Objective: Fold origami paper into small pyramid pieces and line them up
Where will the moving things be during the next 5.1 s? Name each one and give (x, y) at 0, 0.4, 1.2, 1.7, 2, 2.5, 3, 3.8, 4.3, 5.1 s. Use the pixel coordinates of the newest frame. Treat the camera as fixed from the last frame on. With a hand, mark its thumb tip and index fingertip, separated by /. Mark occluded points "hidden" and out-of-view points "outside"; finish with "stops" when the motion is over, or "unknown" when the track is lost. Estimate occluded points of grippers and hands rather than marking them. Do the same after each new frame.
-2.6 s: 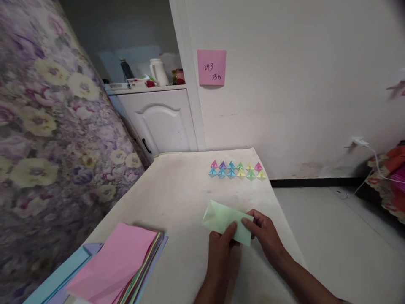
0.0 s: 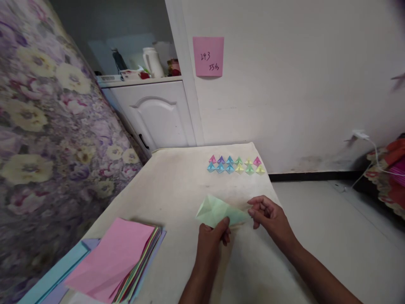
light green origami paper: (220, 213) (230, 218) (239, 211) (235, 217) (235, 217) (235, 223) (235, 230) (240, 234) stops
left hand: (229, 217)/(230, 235) (243, 226)/(241, 244) (228, 217)/(233, 230) (233, 221)/(234, 226) (236, 223)/(236, 229) (224, 215)/(229, 219) (225, 216)/(231, 219) (235, 222)/(238, 227) (236, 221)/(237, 225) (222, 214)/(227, 220)
right hand: (250, 209)/(250, 204) (243, 225)/(246, 228) (247, 215)/(253, 221) (242, 221)/(250, 225) (241, 222)/(243, 226) (241, 226)/(244, 229) (239, 233)/(239, 234) (240, 232)/(250, 235) (240, 229)/(243, 228) (241, 231)/(248, 233)

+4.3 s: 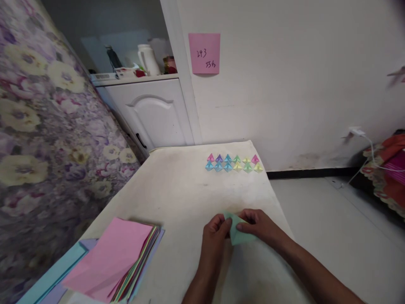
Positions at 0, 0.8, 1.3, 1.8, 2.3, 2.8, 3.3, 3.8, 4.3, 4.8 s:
light green origami paper: (238, 231) (238, 232) (238, 226) (238, 222) (246, 219) (237, 236) (237, 231) (235, 234) (236, 235) (226, 230)
left hand: (233, 218)/(234, 223) (220, 212)/(225, 218) (241, 227)/(241, 235) (244, 238)/(246, 245) (245, 241)/(244, 235) (260, 243)/(263, 245) (249, 232)/(250, 236) (244, 230)/(247, 228) (241, 230)/(245, 234) (236, 224)/(237, 233)
right hand: (237, 227)/(241, 226) (238, 229)/(246, 231) (239, 222)/(244, 225) (244, 219)/(250, 223) (251, 219)/(256, 221) (248, 236)/(251, 235) (247, 229)/(249, 231) (246, 228)/(245, 230) (244, 227)/(243, 228) (249, 224)/(246, 220)

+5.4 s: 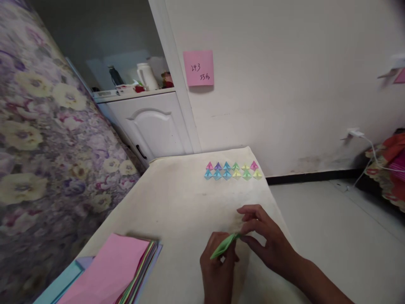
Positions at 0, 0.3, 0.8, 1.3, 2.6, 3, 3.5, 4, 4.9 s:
light green origami paper: (225, 245) (226, 243) (226, 245) (228, 245) (239, 236) (235, 246) (232, 241) (232, 241) (235, 246)
left hand: (235, 239)/(238, 248) (235, 238)/(238, 246) (236, 240)/(239, 248) (234, 242)/(239, 250) (235, 237)/(244, 253) (235, 244)/(236, 254) (227, 240)/(230, 247) (226, 240)/(230, 233) (228, 243)/(237, 236)
right hand: (249, 236)/(244, 238) (247, 237)/(245, 241) (247, 237)/(244, 237) (248, 241)/(247, 241) (243, 233)/(241, 239) (240, 239)/(238, 248) (244, 243)/(232, 245) (239, 233)/(233, 232) (241, 235)/(235, 237)

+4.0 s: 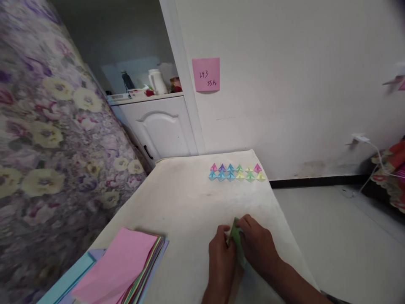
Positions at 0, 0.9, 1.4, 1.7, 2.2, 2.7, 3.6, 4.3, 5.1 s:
light green origami paper: (236, 239) (239, 244) (238, 245) (239, 242) (237, 244) (241, 244) (238, 242) (231, 230) (233, 228)
left hand: (230, 237)/(234, 232) (232, 241)/(240, 234) (227, 243)/(235, 233) (233, 243)/(234, 238) (230, 240)/(231, 236) (234, 240)/(235, 228) (235, 240)/(231, 242) (231, 234)/(231, 233) (235, 233)/(238, 232)
right hand: (243, 232)/(237, 231) (244, 234)/(239, 235) (247, 239)/(236, 234) (245, 240)/(238, 236) (245, 256)/(238, 242) (244, 238)/(243, 231) (242, 235)/(249, 237) (235, 240)/(234, 241) (239, 231)/(243, 236)

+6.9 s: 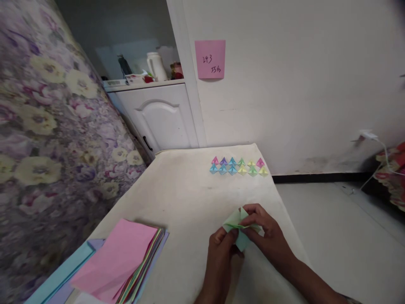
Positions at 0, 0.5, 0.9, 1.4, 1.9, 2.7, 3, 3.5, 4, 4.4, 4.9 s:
light green origami paper: (239, 227) (243, 228) (242, 229) (241, 231) (239, 228) (233, 226) (237, 227) (238, 230) (247, 236) (248, 240) (249, 243)
left hand: (237, 229)/(244, 234) (242, 231)/(249, 238) (240, 230)/(247, 238) (229, 226)/(243, 228) (232, 224)/(241, 235) (236, 227)/(238, 227) (239, 229)/(242, 229) (240, 230)/(242, 228) (247, 238)/(247, 233) (247, 239)/(242, 239) (245, 241)/(242, 235)
right hand: (245, 227)/(242, 229) (244, 227)/(243, 230) (244, 228)/(244, 232) (252, 235)/(240, 234) (249, 232)/(241, 212) (248, 220)/(243, 215) (242, 228)/(241, 218) (243, 226)/(242, 220) (245, 222)/(249, 227) (245, 229)/(243, 229) (245, 232)/(238, 228)

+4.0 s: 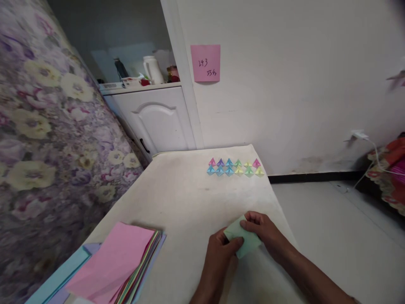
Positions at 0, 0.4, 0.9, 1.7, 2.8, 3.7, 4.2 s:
light green origami paper: (242, 236) (243, 239) (244, 242) (234, 229) (234, 235) (231, 235) (229, 232)
left hand: (243, 238)/(243, 234) (243, 239)/(238, 239) (241, 241)/(237, 235) (233, 232)/(228, 233) (233, 229)/(233, 232) (235, 232)/(234, 237) (231, 230)/(229, 235)
right hand: (241, 223)/(244, 228) (241, 229)/(239, 229) (241, 232)/(234, 228) (238, 239)/(236, 229) (238, 228)/(241, 234) (239, 226)/(245, 233) (244, 220)/(250, 227)

